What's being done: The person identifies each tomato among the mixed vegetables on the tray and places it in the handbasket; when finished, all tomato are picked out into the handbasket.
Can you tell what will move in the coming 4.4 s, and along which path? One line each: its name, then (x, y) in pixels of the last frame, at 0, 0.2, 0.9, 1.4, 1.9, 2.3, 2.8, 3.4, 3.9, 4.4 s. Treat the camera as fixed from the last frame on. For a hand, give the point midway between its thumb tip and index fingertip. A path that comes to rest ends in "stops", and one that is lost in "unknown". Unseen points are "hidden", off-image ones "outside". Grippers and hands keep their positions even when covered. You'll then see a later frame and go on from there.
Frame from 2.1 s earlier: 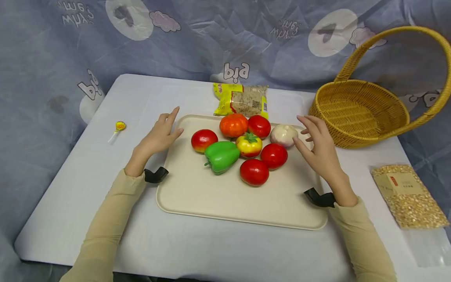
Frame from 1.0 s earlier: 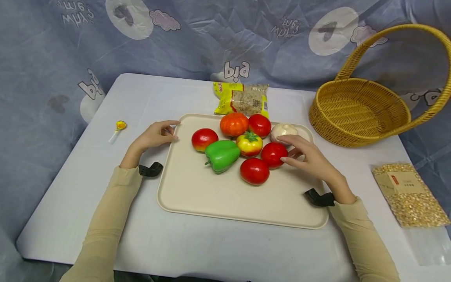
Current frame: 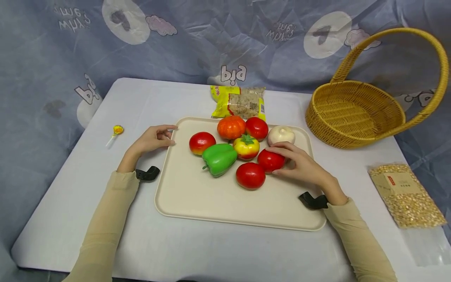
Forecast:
red tomato: (271, 160) (273, 159) (297, 140) (323, 114) (341, 102) (340, 106) (337, 110) (339, 117) stops
right hand: (276, 163) (278, 162) (304, 142) (329, 113) (347, 97) (347, 99) (343, 106) (352, 101) (366, 104) (362, 101)

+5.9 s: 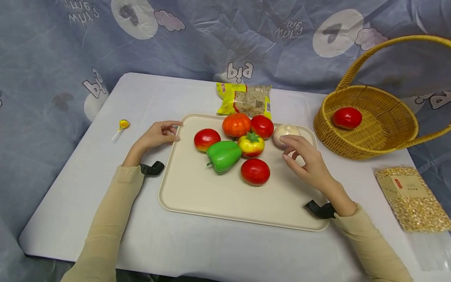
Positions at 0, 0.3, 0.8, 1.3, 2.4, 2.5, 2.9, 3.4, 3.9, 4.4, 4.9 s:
red tomato: (255, 172) (255, 172) (255, 172) (253, 174) (276, 161) (281, 159) (302, 146) (326, 131) (349, 123) (355, 124) (350, 122)
right hand: (288, 149) (275, 163) (266, 173) (257, 180) (282, 169) (288, 165) (308, 153) (331, 135) (353, 125) (360, 125) (355, 121)

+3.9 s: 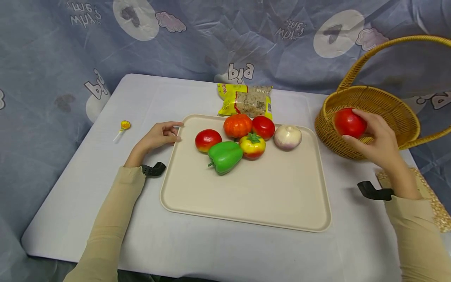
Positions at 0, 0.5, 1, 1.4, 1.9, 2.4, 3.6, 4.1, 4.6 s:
red tomato: (350, 123) (357, 124) (352, 123) (350, 118) (349, 116) stops
right hand: (355, 125) (361, 125) (356, 122) (353, 115) (354, 112) (356, 112) (372, 113) (354, 116) (327, 121)

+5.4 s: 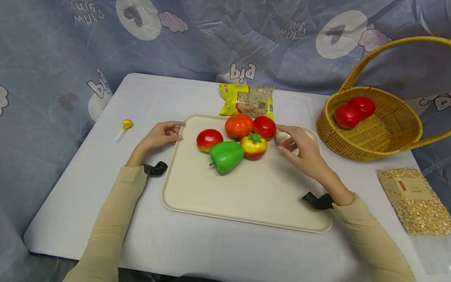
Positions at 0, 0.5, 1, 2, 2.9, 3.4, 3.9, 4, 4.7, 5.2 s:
yellow-red tomato with green stem: (254, 146) (254, 146) (253, 147) (264, 150) (303, 133) (341, 119) (372, 113) (376, 114) (380, 118) (376, 120)
right hand: (284, 138) (268, 143) (258, 146) (268, 154) (310, 136) (347, 120) (379, 109) (383, 109) (389, 113) (384, 117)

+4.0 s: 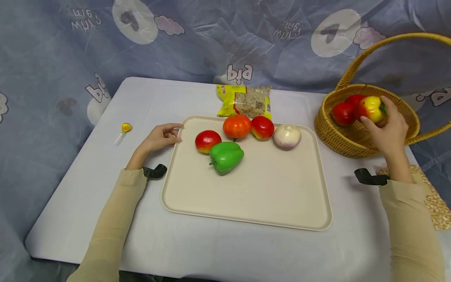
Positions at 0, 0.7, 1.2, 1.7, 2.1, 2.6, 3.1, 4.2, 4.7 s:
yellow-red tomato with green stem: (372, 110) (376, 114) (373, 117) (372, 119) (374, 120) stops
right hand: (379, 105) (385, 110) (381, 113) (381, 115) (388, 112) (389, 108) (378, 105) (308, 108) (279, 114)

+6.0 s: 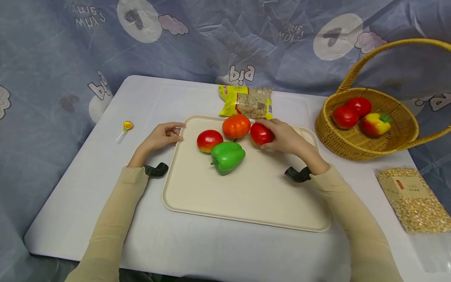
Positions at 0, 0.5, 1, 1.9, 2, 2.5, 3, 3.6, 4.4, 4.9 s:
red tomato with yellowish patch: (262, 133) (272, 131) (289, 128) (327, 128) (334, 128) (361, 124) (364, 126) (365, 130) (362, 127) (362, 127)
right hand: (264, 135) (274, 133) (292, 130) (332, 130) (338, 129) (367, 123) (371, 124) (372, 128) (373, 124) (376, 123)

